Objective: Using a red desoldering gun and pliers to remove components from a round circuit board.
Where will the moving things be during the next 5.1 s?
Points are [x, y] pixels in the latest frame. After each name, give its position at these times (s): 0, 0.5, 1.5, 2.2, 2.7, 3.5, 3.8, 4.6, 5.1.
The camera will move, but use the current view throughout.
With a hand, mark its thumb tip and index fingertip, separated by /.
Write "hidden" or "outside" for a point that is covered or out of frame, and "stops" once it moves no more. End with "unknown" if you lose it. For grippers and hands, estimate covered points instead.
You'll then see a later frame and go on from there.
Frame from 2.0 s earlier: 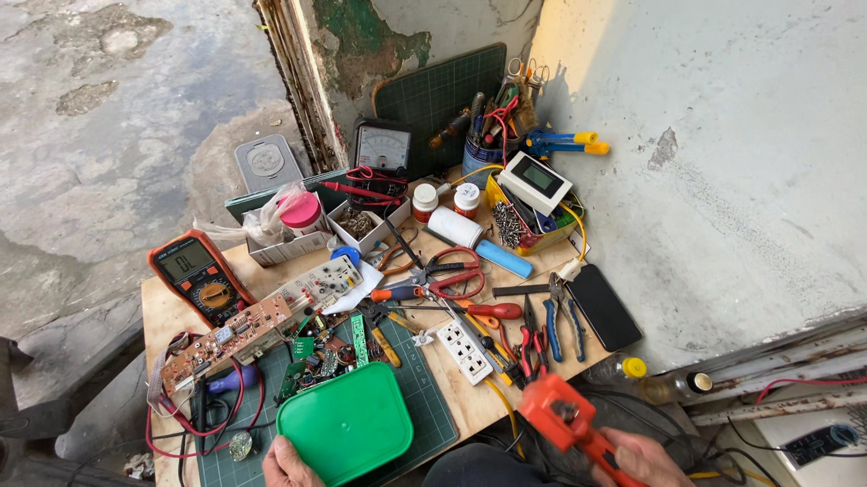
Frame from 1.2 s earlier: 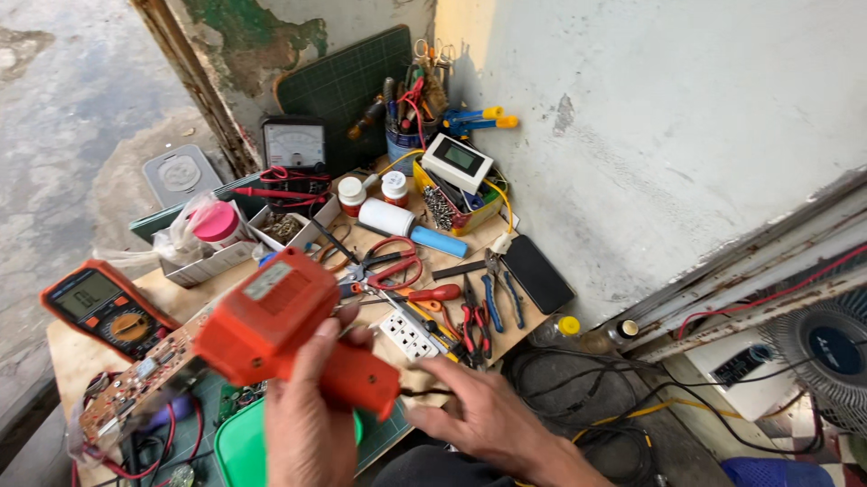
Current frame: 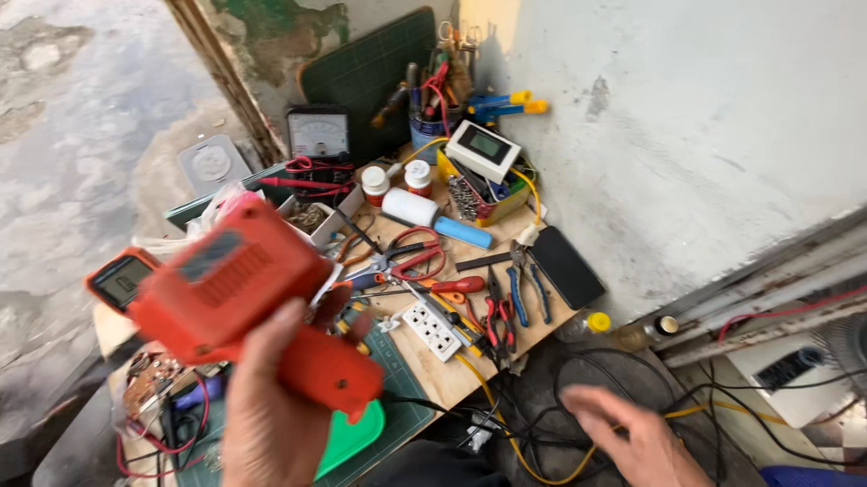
red desoldering gun: [244, 298] [458, 277] [433, 232] [418, 201] [462, 247] [519, 193] [524, 202] [493, 218] [530, 214]
black analog multimeter with red leads: [318, 138] [318, 138] [318, 138] [318, 138] [302, 130] [395, 168] [424, 171] [419, 186] [419, 186]
white divided box of small parts: [320, 214] [320, 214] [320, 214] [320, 214] [320, 214] [320, 214] [320, 214] [314, 200] [303, 198]
left hand: [295, 316]/[288, 270] [420, 357]/[438, 306] [262, 293]/[273, 292] [279, 161]/[259, 157] [294, 141]/[275, 144] [378, 180]/[376, 184] [406, 177]/[408, 185] [319, 235]/[318, 232] [317, 223]/[319, 238]
right hand: [586, 428]/[564, 403] [424, 362]/[412, 331] [407, 268]/[406, 221] [410, 226]/[415, 197] [450, 248]/[453, 225] [474, 244]/[477, 212] [484, 222]/[488, 222] [462, 250]/[467, 244] [489, 295]/[481, 239]

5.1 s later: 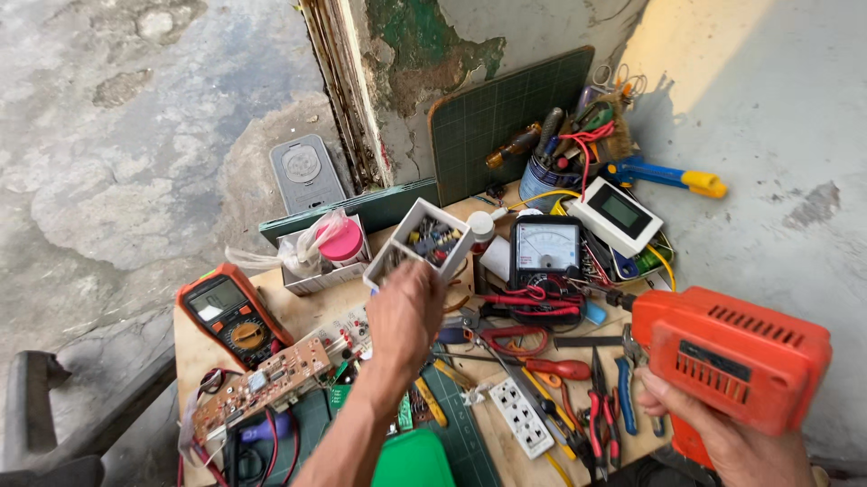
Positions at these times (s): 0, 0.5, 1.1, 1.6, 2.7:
red desoldering gun: [725, 363] [837, 430] outside outside [858, 440]
white divided box of small parts: [419, 250] [498, 477] [498, 463] [481, 468] [497, 419]
left hand: [431, 285]/[431, 304] outside [546, 482]/outside [524, 481]/[515, 485] [550, 439]/[545, 436]
right hand: [644, 444]/[645, 372] [737, 449]/[725, 437] outside/[804, 427] outside/[787, 440] [769, 471]/[777, 400]

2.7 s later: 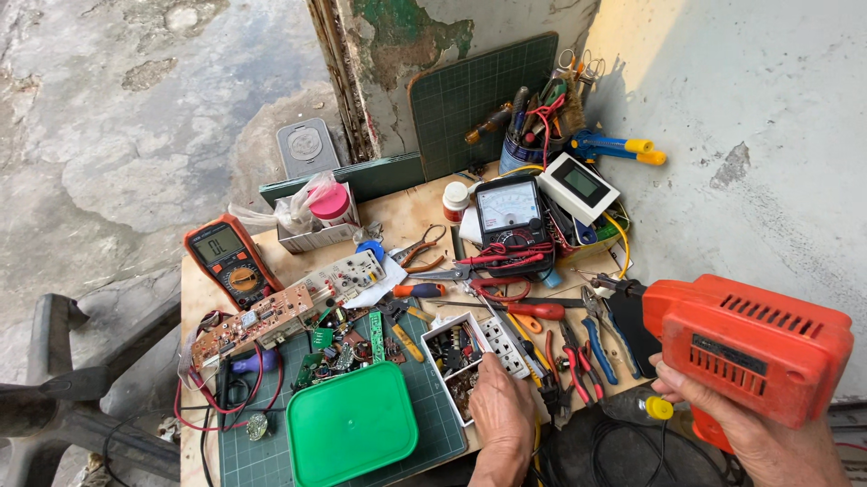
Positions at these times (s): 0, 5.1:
white divided box of small parts: [463, 365] [465, 321]
left hand: [509, 384]/[505, 380] [231, 433]/[240, 429]

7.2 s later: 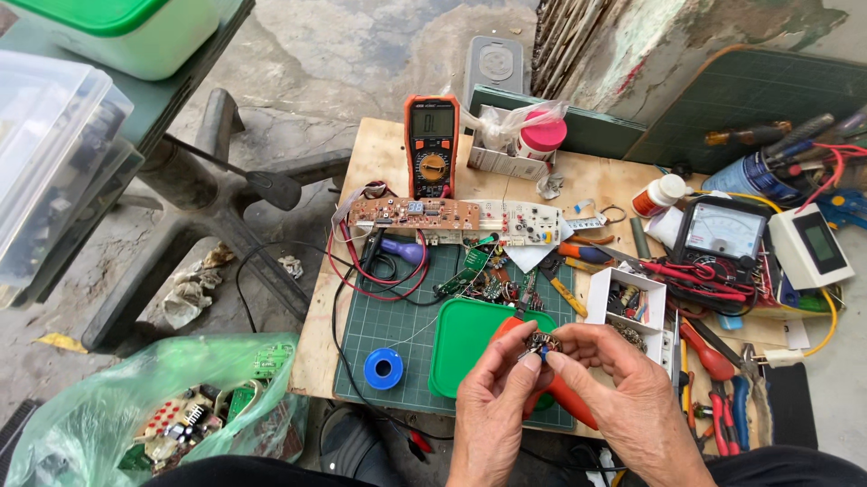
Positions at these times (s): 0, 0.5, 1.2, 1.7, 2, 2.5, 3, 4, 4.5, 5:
left hand: [535, 364]/[538, 333] [552, 368]/[549, 336] [541, 365]/[540, 337] [543, 365]/[540, 340] [546, 370]/[540, 345] [545, 371]/[539, 345] [540, 363]/[536, 348] stops
right hand: [553, 369]/[552, 349] [576, 360]/[567, 353] [573, 361]/[559, 350] [572, 364]/[558, 348] [560, 375]/[553, 347] [563, 376]/[553, 345] [567, 372]/[554, 343] [569, 371]/[555, 343] [556, 379]/[552, 361] [553, 382]/[548, 370]

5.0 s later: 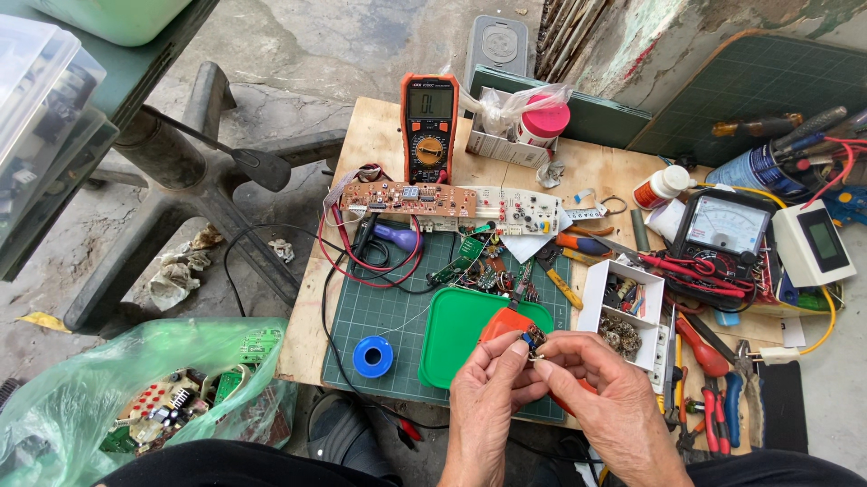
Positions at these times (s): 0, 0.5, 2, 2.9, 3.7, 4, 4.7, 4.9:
small round circuit board: [531, 341] [542, 345] [543, 338] [549, 346] [552, 337] [553, 338] [551, 343] [550, 364]
left hand: [522, 351]/[526, 342] [542, 380]/[545, 325] [544, 362]/[534, 333] [556, 370]/[544, 338] [552, 370]/[545, 368] [557, 376]/[551, 373] [535, 357]/[532, 351] [534, 357]/[537, 354]
right hand: [545, 376]/[541, 363] [569, 357]/[560, 354] [573, 358]/[557, 341] [574, 357]/[568, 319] [572, 360]/[568, 339] [571, 361]/[571, 335] [566, 371]/[558, 334] [573, 354]/[559, 339]

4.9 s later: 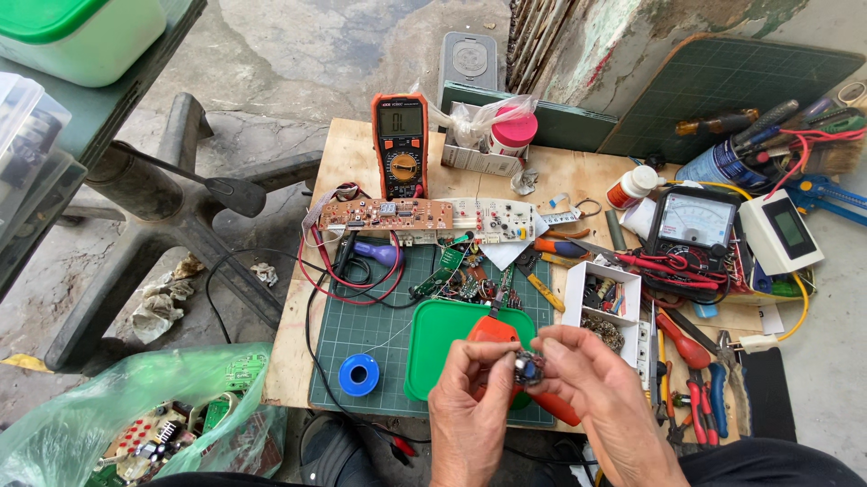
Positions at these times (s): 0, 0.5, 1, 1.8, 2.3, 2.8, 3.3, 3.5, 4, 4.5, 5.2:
left hand: [509, 363]/[513, 360] [511, 360]/[518, 342] [508, 360]/[513, 362] [448, 324]/[454, 331] [447, 338]/[463, 312] [504, 376]/[513, 368] [498, 372]/[492, 348] [498, 371]/[494, 348] [494, 366]/[494, 347] [487, 359]/[490, 337] [502, 370]/[505, 360]
right hand: [549, 357]/[536, 343] [545, 367]/[531, 363] [542, 369]/[529, 365] [545, 366]/[536, 357] [554, 357]/[543, 351] [549, 366]/[536, 354] [526, 394]/[520, 372] [517, 398]/[514, 370] [510, 396]/[515, 358] [509, 390]/[522, 345] [516, 386]/[523, 338]

